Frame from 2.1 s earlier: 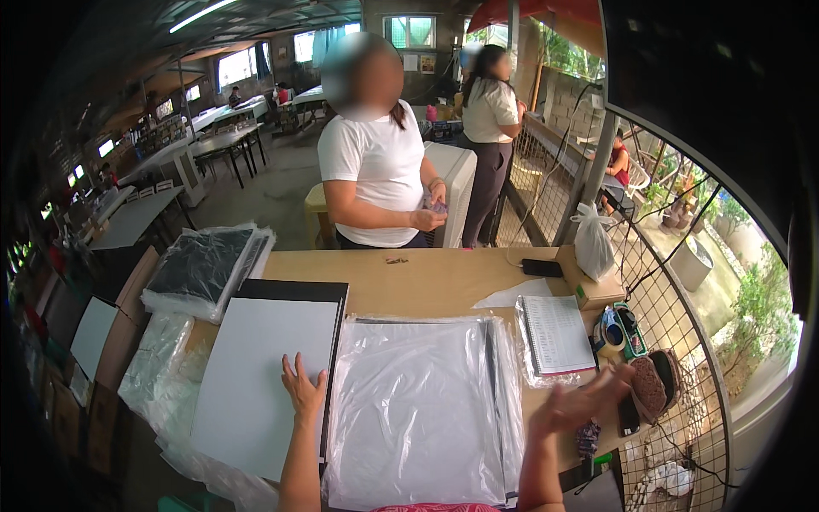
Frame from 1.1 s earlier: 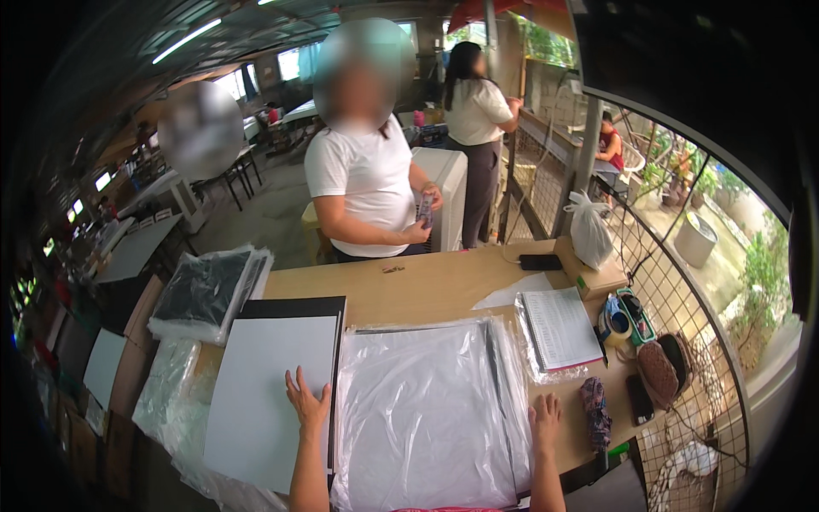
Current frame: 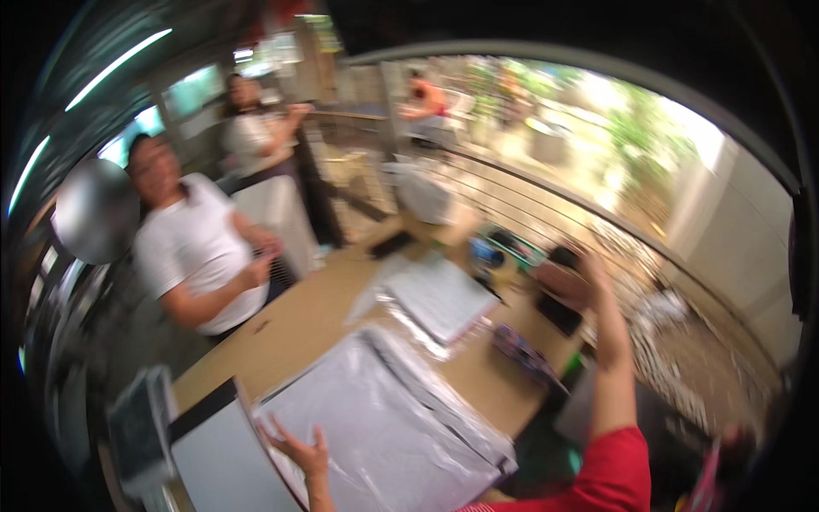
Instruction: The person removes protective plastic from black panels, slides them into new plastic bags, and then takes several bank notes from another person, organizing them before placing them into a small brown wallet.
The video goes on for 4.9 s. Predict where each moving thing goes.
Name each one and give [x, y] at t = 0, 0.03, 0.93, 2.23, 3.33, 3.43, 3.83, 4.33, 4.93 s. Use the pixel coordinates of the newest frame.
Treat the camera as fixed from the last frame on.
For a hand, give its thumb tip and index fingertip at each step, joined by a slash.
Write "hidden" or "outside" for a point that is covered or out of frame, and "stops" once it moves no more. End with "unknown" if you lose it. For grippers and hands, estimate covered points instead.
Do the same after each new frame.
small brown patterned handbag: [563, 275] [565, 279] [573, 275] [571, 272] [587, 277] [592, 281] [582, 277] [568, 277] [576, 278]
left hand: [319, 425]/[272, 413] [321, 426]/[274, 415] [351, 435]/[302, 428] [598, 302]/[599, 269] [566, 251]/[565, 251] [558, 247]/[557, 249] [542, 250]/[543, 251] [438, 370]/[418, 355] outside
right hand: [581, 258]/[579, 262] [582, 262]/[580, 265] [573, 273]/[578, 273] [598, 302]/[607, 308] [599, 284]/[607, 270] [601, 283]/[608, 270] [601, 281]/[609, 267] [566, 310]/[573, 295] [457, 445]/[471, 414]

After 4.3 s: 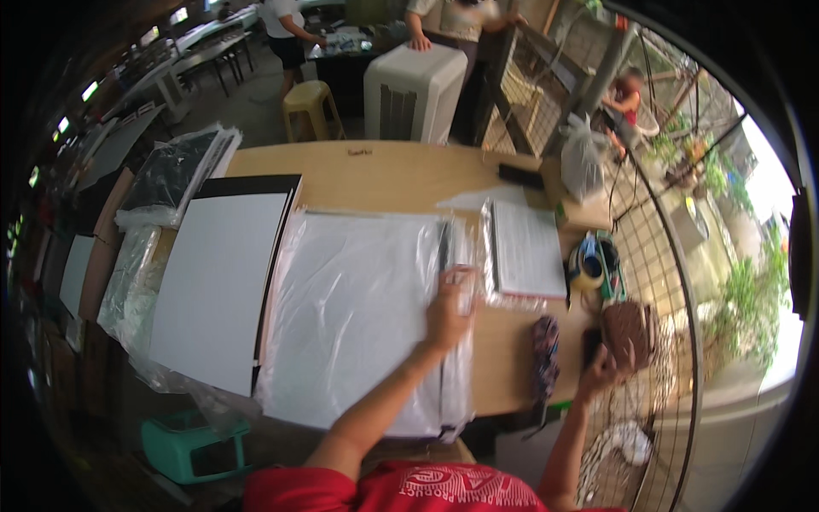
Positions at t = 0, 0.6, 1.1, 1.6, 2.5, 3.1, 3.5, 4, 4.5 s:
left hand: [486, 301]/[483, 273] [309, 419]/[305, 386] [349, 404]/[332, 363] [409, 389]/[396, 346] [403, 397]/[384, 353] [402, 401]/[381, 358] [390, 405]/[371, 362] [295, 403]/[269, 371] [186, 354]/[178, 331]
right hand: [607, 357]/[623, 350] [431, 376]/[465, 362] [562, 395]/[579, 391] [568, 375]/[600, 374] [575, 365]/[607, 360] [579, 365]/[611, 363] [573, 360]/[596, 357] [462, 352]/[468, 339] [229, 376]/[233, 349]

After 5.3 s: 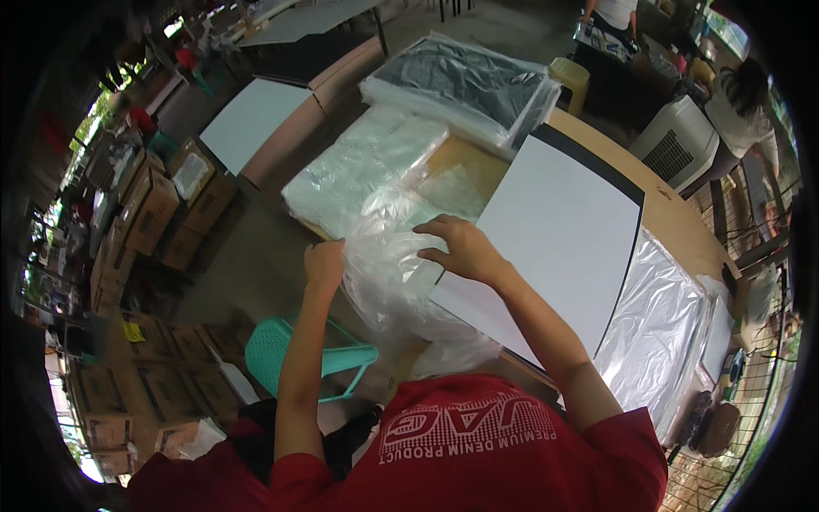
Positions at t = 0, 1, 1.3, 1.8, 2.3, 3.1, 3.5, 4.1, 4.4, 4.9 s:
black-and-white board: [553, 243] [553, 243] [553, 243] [553, 243] [553, 243] [560, 262] [566, 267] [557, 213] [639, 160] [545, 253]
clear plastic bag: [381, 275] [392, 248] [322, 189] [586, 344] [584, 257] [508, 344] [565, 330] [563, 243] [668, 155] [596, 167]
left hand: [342, 248]/[342, 239] [352, 257]/[357, 281] [284, 234]/[309, 252] [413, 282]/[432, 287] [457, 123]/[478, 141] [424, 296]/[440, 269] [436, 194]/[445, 160] [428, 44]/[424, 28] [474, 62]/[470, 42] [488, 153]/[490, 121]
right hand: [430, 256]/[425, 230] [380, 224]/[384, 229] [451, 341]/[418, 336] [588, 419]/[573, 394] [599, 414]/[590, 404] [579, 385]/[588, 380] [647, 410]/[644, 383] [616, 371]/[645, 343] [740, 274]/[767, 274] [651, 267]/[663, 233]

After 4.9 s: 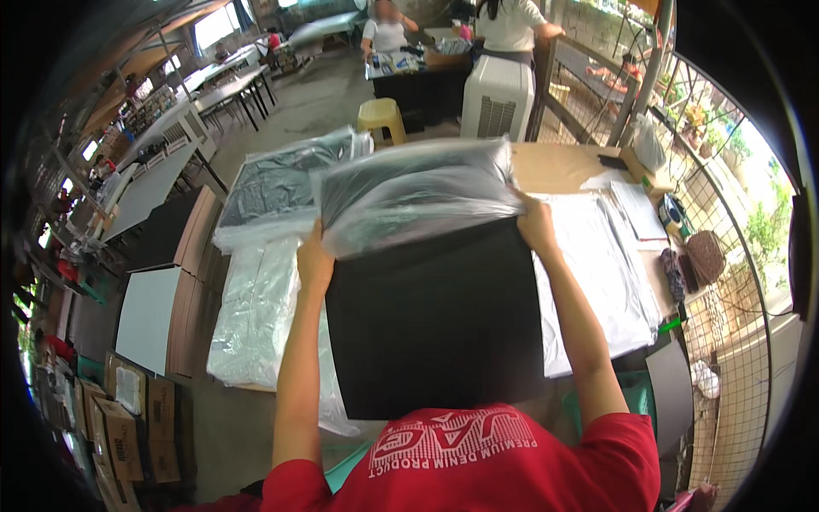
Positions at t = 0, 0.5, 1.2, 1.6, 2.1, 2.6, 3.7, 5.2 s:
black-and-white board: [429, 288] [433, 306] [579, 284] [577, 273] stops
clear plastic bag: [416, 195] [433, 306] [579, 284] [577, 273] stops
clear plastic bag: hidden hidden hidden [338, 377] [309, 378] [317, 368] [315, 357] [389, 320]
left hand: [331, 245]/[316, 218] [348, 417]/[352, 395] [522, 390]/[528, 363] [295, 399]/[293, 401] [272, 385]/[261, 381] [335, 391]/[333, 366] [286, 349]/[303, 364] [243, 289]/[261, 271]
right hand: [522, 226]/[513, 192] [538, 388]/[525, 372] [650, 343]/[650, 324] [491, 323]/[480, 305] [279, 372]/[267, 356] [273, 317]/[271, 313] [292, 295]/[289, 296] [586, 367]/[543, 334]

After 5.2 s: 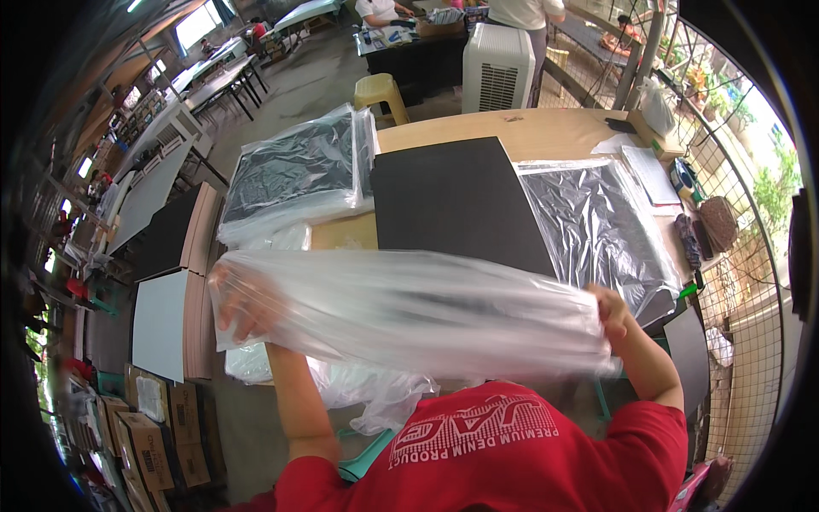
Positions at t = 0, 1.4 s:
clear plastic bag: [409, 311] [485, 158]
left hand: [248, 295]/[265, 273] [285, 199]/[265, 169]
right hand: [614, 341]/[568, 309] [666, 182]/[688, 163]

